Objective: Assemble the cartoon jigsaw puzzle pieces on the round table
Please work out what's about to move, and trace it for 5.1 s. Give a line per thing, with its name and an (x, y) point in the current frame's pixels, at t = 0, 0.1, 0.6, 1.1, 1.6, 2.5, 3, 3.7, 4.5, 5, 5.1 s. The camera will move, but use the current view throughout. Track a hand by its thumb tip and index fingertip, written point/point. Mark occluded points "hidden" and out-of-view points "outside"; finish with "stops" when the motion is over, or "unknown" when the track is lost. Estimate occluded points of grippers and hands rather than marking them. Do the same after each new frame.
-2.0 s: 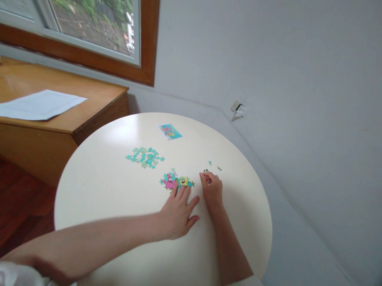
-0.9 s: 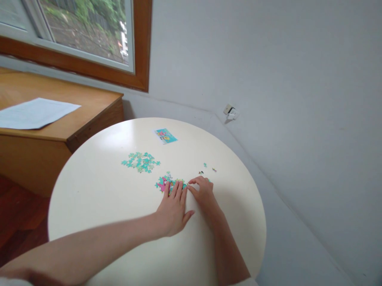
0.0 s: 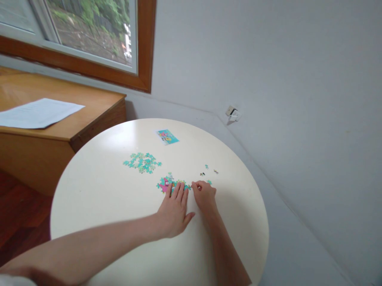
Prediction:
right hand: (194, 182)/(192, 189) (193, 182)/(191, 189) (192, 183)/(190, 185) (190, 186)/(188, 185) (191, 185)/(190, 181) (216, 179)/(216, 177) (222, 176)/(221, 180) (223, 175)/(224, 181) (221, 175)/(225, 185) stops

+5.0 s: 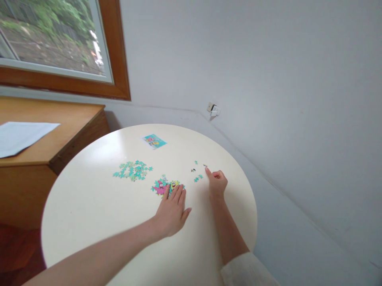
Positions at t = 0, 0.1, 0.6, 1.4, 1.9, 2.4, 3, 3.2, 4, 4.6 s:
right hand: (207, 168)/(212, 178) (207, 168)/(212, 178) (207, 167)/(214, 179) (206, 167)/(214, 180) (220, 166)/(214, 176) (217, 164)/(214, 173) (209, 167)/(211, 176) (196, 176)/(202, 180) (195, 180)/(196, 179) (195, 181)/(195, 177)

